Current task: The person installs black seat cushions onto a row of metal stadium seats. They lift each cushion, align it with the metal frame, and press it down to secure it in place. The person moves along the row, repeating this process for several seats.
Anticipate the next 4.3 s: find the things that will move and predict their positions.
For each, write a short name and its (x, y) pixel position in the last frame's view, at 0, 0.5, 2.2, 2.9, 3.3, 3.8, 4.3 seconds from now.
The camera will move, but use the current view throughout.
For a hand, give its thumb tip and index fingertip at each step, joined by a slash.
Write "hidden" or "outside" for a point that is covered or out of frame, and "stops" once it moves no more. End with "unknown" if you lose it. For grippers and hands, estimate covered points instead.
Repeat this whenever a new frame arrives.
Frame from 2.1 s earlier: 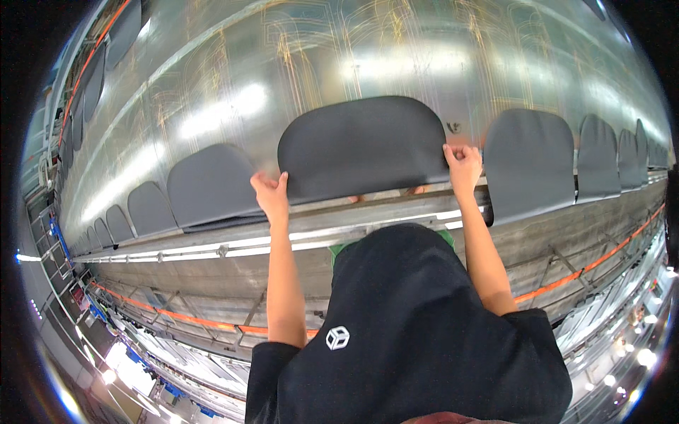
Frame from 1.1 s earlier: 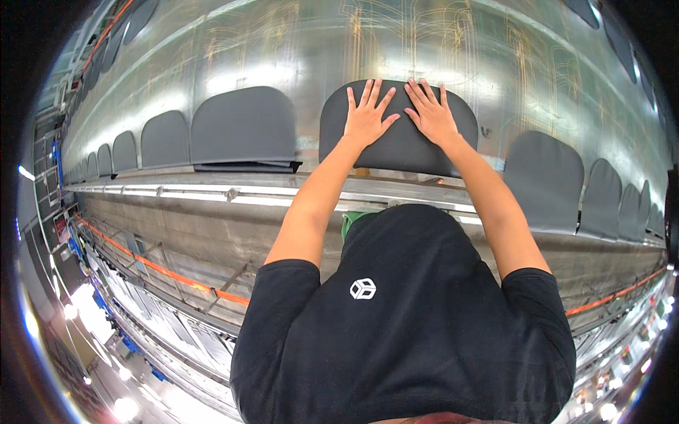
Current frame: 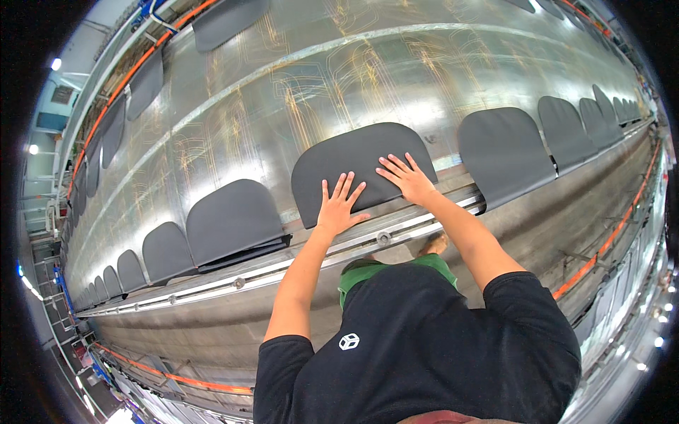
black rounded seat cushion sheet: (505, 154) (505, 154) (522, 147) (620, 167) (616, 177) (607, 181) (558, 162)
left hand: (367, 216)/(364, 183) (396, 197)/(367, 177) (516, 166)/(500, 156) (623, 214)/(634, 206) (607, 215)/(609, 183) (557, 184)/(566, 177) (546, 223)/(550, 212)
right hand: (404, 186)/(378, 169) (445, 242)/(441, 231) (534, 132)/(528, 133) (624, 123)/(617, 115) (636, 131)/(629, 121) (627, 123)/(619, 114) (603, 146)/(595, 140)

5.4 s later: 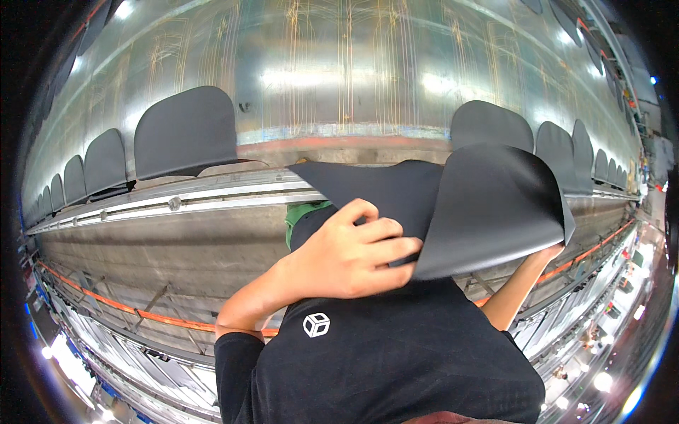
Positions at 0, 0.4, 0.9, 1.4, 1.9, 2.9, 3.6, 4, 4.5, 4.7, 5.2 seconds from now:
black rounded seat cushion sheet: (477, 212) (453, 166) (467, 146) (427, 166) (407, 107) (343, 115) (340, 117) stops
left hand: (391, 271)/(394, 267) (319, 201)/(318, 180) (375, 167)/(368, 151) (311, 158)/(313, 161) (298, 138)/(296, 131) (260, 138)/(255, 141) (257, 141)/(251, 144) (255, 141)/(250, 147) stops
right hand: (567, 225)/(562, 210) (558, 203)/(553, 187) (575, 208)/(574, 190) (526, 198)/(531, 166) (517, 156)/(521, 150) (420, 124)/(422, 120) (420, 131)/(426, 136) (418, 137)/(424, 145) stops

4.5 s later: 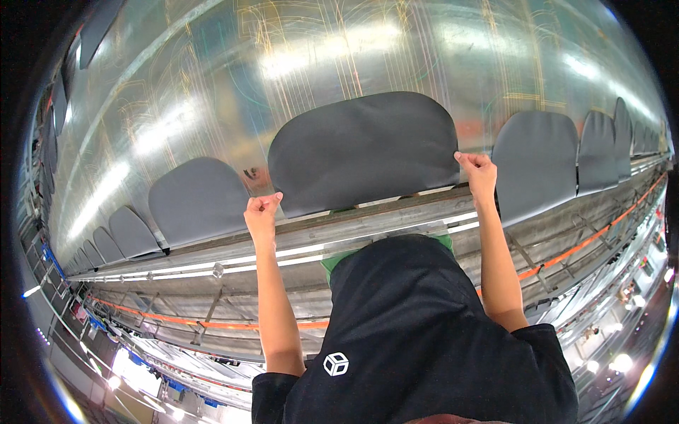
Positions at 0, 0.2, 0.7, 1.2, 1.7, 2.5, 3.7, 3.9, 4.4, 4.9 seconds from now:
left hand: (280, 194)/(276, 199) (280, 194)/(276, 198) (280, 193)/(275, 199) (276, 193)/(272, 201) (277, 192)/(272, 199) (267, 192)/(262, 199) (277, 191)/(273, 197) (278, 190)/(274, 196) stops

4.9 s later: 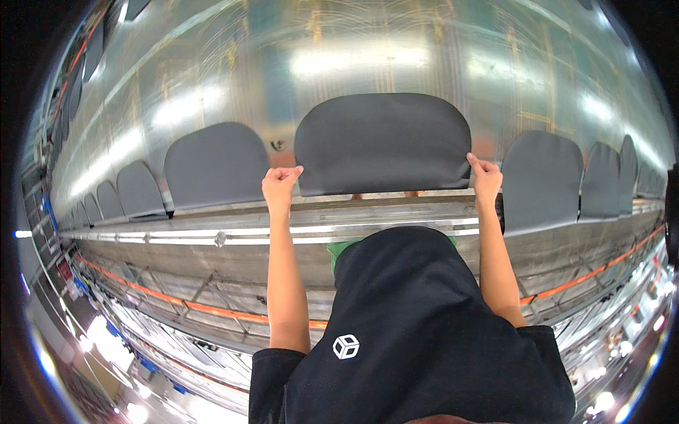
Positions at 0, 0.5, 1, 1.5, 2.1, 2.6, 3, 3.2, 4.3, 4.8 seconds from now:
left hand: (301, 169)/(293, 174) (309, 163)/(302, 168) (301, 164)/(283, 156) (395, 140)/(388, 106) (391, 137)/(385, 103) (365, 180)/(375, 145) (356, 170)/(376, 150) (375, 179)/(376, 147) (458, 250)/(463, 216) (507, 270)/(514, 251)
right hand: (469, 155)/(476, 162) (476, 151)/(480, 157) (471, 151)/(480, 136) (417, 154)/(414, 128) (409, 140)/(417, 106) (409, 179)/(412, 137) unknown

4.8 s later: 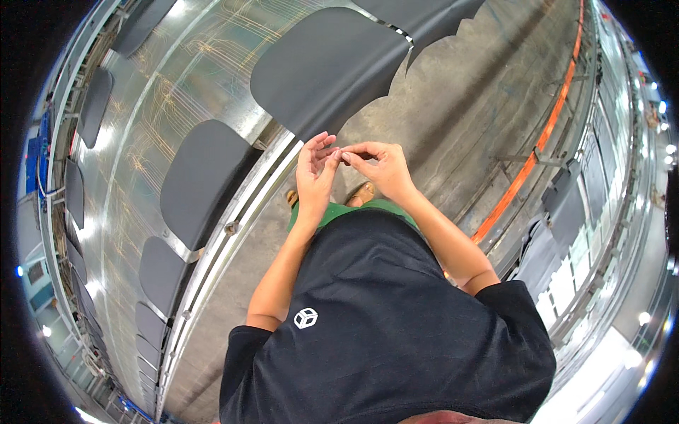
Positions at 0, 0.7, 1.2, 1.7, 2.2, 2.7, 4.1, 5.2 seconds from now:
left hand: (337, 154)/(324, 134) (337, 71)/(332, 62) (311, 42)/(308, 43) (303, 43)/(301, 46) (312, 41)/(307, 33) (306, 50)/(309, 51) (307, 48)/(318, 52) (320, 43)/(309, 50)
right hand: (347, 158)/(343, 150) (348, 73)/(345, 76) (323, 40)/(322, 41) (319, 37)/(315, 41) (319, 33)/(312, 44) (322, 47)/(315, 38) (329, 45)/(323, 38) (334, 32)/(318, 26)

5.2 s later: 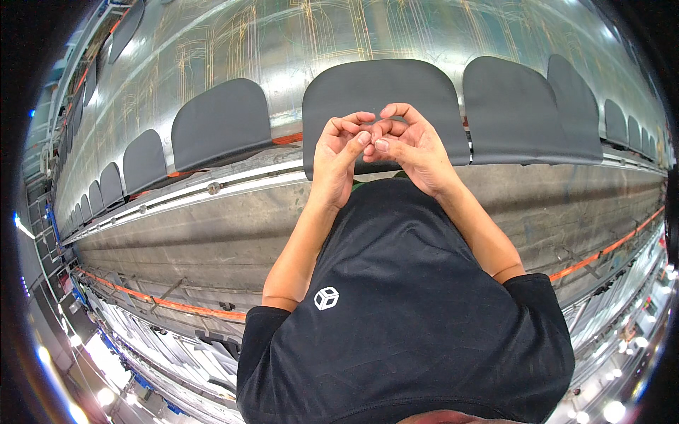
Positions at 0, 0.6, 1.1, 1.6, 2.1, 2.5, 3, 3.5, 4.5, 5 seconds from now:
left hand: (367, 134)/(356, 128) (368, 142)/(351, 122) (369, 145)/(370, 125) (363, 142)/(361, 123) (358, 166)/(358, 158) (342, 161)/(338, 156) (334, 163)/(335, 158) (315, 150)/(313, 147) (313, 229)/(290, 213) (317, 202)/(307, 195)
right hand: (384, 141)/(381, 114) (377, 148)/(382, 115) (379, 148)/(365, 117) (382, 143)/(377, 110) (371, 146)/(363, 123) (361, 150)/(360, 117) (357, 153)/(366, 115) (348, 164)/(343, 117) (364, 109)/(363, 134) (365, 107)/(369, 132)

